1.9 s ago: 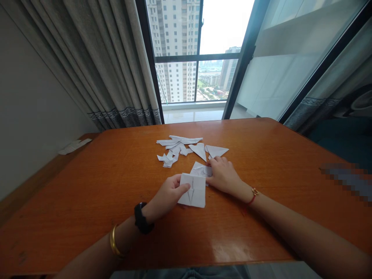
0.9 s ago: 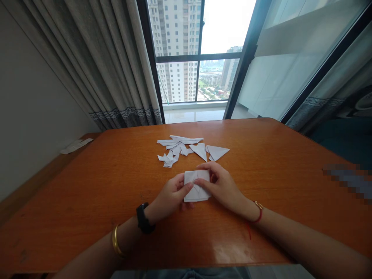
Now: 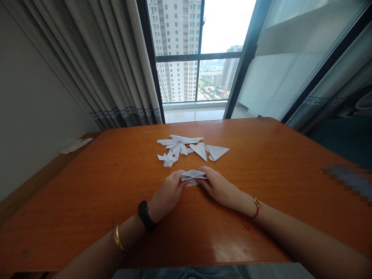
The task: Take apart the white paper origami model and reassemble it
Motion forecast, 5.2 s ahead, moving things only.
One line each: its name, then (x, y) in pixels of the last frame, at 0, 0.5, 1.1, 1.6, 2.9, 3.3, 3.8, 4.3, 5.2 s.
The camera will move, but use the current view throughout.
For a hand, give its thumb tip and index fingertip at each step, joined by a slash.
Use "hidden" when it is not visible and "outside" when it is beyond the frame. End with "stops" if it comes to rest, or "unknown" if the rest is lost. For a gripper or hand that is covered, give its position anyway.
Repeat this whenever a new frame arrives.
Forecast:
square folded white paper: (193, 177) (195, 178) (199, 167) (244, 135) (232, 131) stops
square folded white paper: (193, 179) (195, 178) (199, 168) (244, 133) (232, 130) stops
triangular white paper plane: (217, 152) (217, 152) (217, 152) (217, 152) (211, 152) (177, 166) (179, 167) (181, 178) (190, 188)
triangular white paper plane: (200, 150) (200, 150) (200, 150) (200, 150) (200, 150) (199, 149) (196, 157) (185, 175) (195, 189)
left hand: (187, 180)/(190, 179) (191, 180)/(187, 183) (187, 178)/(186, 173) (184, 176)/(181, 163) (194, 186)/(193, 179) (183, 169)/(183, 176) (184, 171)/(185, 170) (193, 178)/(194, 184) (192, 199)/(190, 208)
right hand: (199, 178)/(197, 179) (199, 174)/(200, 177) (205, 163)/(207, 166) (247, 130)/(248, 135) (203, 150)/(203, 153) (190, 151)/(196, 145) (195, 152)/(195, 146) (186, 163)/(186, 155) (176, 154)/(176, 148)

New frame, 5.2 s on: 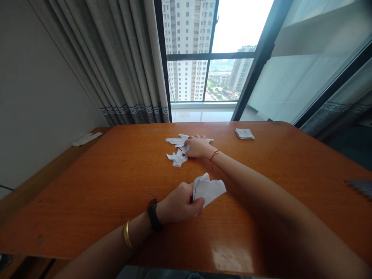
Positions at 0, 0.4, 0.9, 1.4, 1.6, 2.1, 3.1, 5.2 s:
triangular white paper plane: (203, 190) (202, 187) (201, 187) (192, 175) (197, 182) (195, 176) (213, 190) hidden
triangular white paper plane: (208, 191) (207, 188) (205, 189) (194, 175) (199, 182) (198, 176) (214, 190) hidden
triangular white paper plane: (184, 148) (185, 148) (187, 149) (216, 159) (219, 172) (216, 174) (217, 190) hidden
left hand: (204, 201)/(201, 210) (203, 199)/(202, 210) (202, 198)/(200, 208) (197, 177)/(199, 175) (205, 183)/(208, 182) (208, 182)/(205, 178) (219, 200)/(218, 216) (206, 186)/(207, 193)
right hand: (185, 153)/(185, 148) (188, 155)/(184, 151) (190, 154)/(188, 150) (225, 154)/(218, 153) (224, 173)/(219, 170) (223, 173)/(222, 181) (213, 191)/(210, 187) unknown

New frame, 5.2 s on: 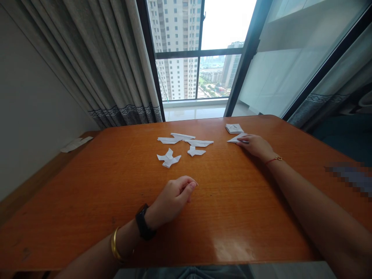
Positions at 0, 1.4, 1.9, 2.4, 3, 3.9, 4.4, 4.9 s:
bunch of long white paper boats: (184, 139) (170, 141) (179, 137) (189, 183) (195, 181) (200, 188) (198, 176) (201, 176)
left hand: (195, 183)/(197, 190) (198, 188)/(197, 197) (197, 188)/(196, 195) (195, 186)/(187, 162) (190, 185)/(194, 180) (188, 183)/(195, 173) (181, 171)/(186, 162) (185, 169)/(192, 173)

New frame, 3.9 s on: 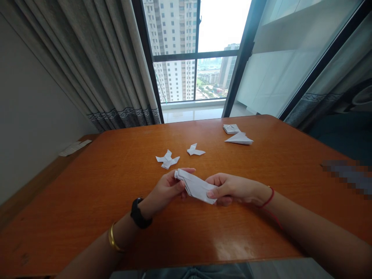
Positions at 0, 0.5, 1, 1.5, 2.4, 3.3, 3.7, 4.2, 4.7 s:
bunch of long white paper boats: (196, 187) (194, 174) (197, 174) (192, 176) (186, 178) (191, 195) (195, 193) (192, 185) (198, 194)
left hand: (186, 183)/(194, 173) (179, 171)/(184, 162) (184, 170)/(191, 173) (184, 170)/(193, 177) (184, 172)/(186, 171) (199, 199)/(200, 186) (189, 195)/(202, 184) (190, 180)/(193, 178) (193, 197)/(202, 179)
right hand: (209, 198)/(208, 199) (209, 170)/(205, 168) (205, 174)/(205, 169) (206, 188)/(200, 166) (206, 184)/(197, 169) (204, 199)/(201, 194) (204, 201)/(196, 190) (203, 208)/(197, 179) (201, 189)/(201, 180)

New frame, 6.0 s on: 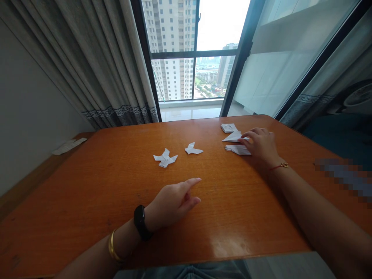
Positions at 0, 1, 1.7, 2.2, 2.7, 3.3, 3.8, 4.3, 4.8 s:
pair of white paper butterflies: (165, 159) (174, 160) (175, 166) (183, 174) (187, 177) (184, 162) (183, 168) (189, 171) (189, 172)
white paper butterfly: (193, 150) (193, 150) (192, 148) (193, 180) (196, 184) (197, 163) (202, 156) (191, 172) (191, 172)
left hand: (197, 199)/(200, 181) (184, 171)/(182, 181) (178, 169)/(178, 168) (190, 178)/(188, 175) (194, 181)/(194, 180) (184, 170)/(181, 169) (187, 173)/(183, 176) (190, 177)/(192, 175) (193, 181)/(193, 180)
right hand: (239, 140)/(240, 140) (183, 165)/(183, 164) (191, 154)/(195, 149) (200, 178)/(193, 172) (201, 180)/(194, 180) (199, 169)/(199, 172) (204, 164)/(206, 165) (194, 175)/(196, 175) (197, 170)/(196, 174)

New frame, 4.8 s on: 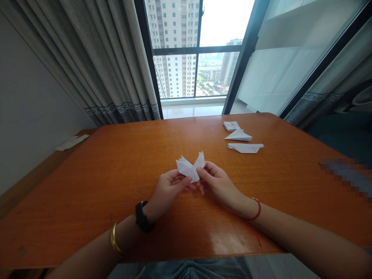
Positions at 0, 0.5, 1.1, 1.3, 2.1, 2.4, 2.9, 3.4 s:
pair of white paper butterflies: (189, 169) (187, 175) (190, 174) (195, 181) (191, 175) (212, 167) (256, 165) (254, 164)
white paper butterfly: (192, 170) (189, 175) (192, 173) (197, 180) (193, 174) (213, 166) (256, 163) (255, 163)
left hand: (194, 178)/(194, 177) (192, 187)/(190, 174) (192, 175)/(190, 179) (194, 179)/(194, 185) (196, 182)/(191, 182) (196, 182)/(192, 178) stops
right hand: (198, 167)/(197, 172) (196, 173)/(195, 180) (198, 174)/(194, 173) (208, 177)/(192, 173) (193, 179)/(196, 179) (216, 172)/(219, 172) (260, 167)/(261, 165) (257, 169)/(258, 157)

